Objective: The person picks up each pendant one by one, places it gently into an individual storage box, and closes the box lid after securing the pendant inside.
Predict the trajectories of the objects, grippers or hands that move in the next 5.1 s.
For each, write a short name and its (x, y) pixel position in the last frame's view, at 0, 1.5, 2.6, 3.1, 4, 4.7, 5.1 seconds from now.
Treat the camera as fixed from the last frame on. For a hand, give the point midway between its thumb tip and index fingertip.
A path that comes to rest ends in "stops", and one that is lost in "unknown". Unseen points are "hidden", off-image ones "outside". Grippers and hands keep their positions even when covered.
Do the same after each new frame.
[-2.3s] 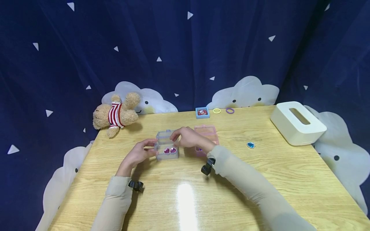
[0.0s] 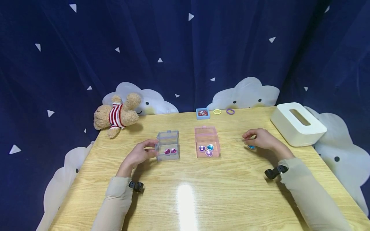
blue gem pendant: (252, 148) (243, 139) (206, 135) (189, 137) (171, 147) (168, 153) (170, 155)
right hand: (245, 140) (242, 139) (207, 136) (189, 138) (172, 149) stops

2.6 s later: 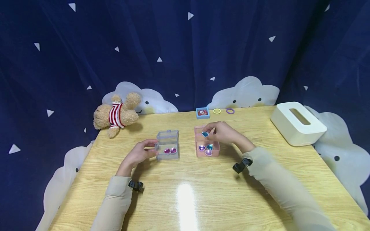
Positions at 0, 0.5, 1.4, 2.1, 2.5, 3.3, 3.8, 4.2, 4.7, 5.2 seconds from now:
blue gem pendant: (205, 134) (189, 137) (170, 147) (168, 152) (170, 155) stops
right hand: (207, 135) (189, 138) (172, 148) (171, 150) (171, 149) (176, 135) (177, 135) (177, 134) (179, 131) (179, 128)

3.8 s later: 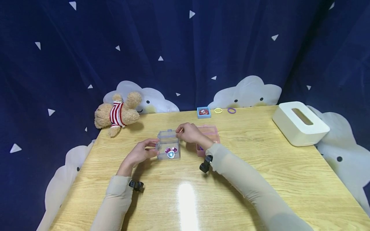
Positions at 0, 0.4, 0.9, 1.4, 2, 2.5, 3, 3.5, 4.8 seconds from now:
right hand: (178, 135) (178, 133) (179, 130) (180, 128) (180, 125) (180, 127) (178, 133) (178, 137) (179, 138)

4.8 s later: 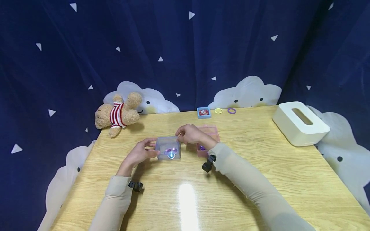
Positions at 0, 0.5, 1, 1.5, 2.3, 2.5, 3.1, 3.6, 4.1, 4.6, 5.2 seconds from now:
left hand: (160, 145) (157, 142) (165, 138) (186, 140) (200, 144) (200, 145) (201, 146) (201, 146) (201, 146) (201, 146) (199, 143)
right hand: (179, 138) (186, 131) (199, 125) (210, 124) (218, 128) (218, 129) (219, 126) (219, 124) (221, 126) (219, 132) (219, 134)

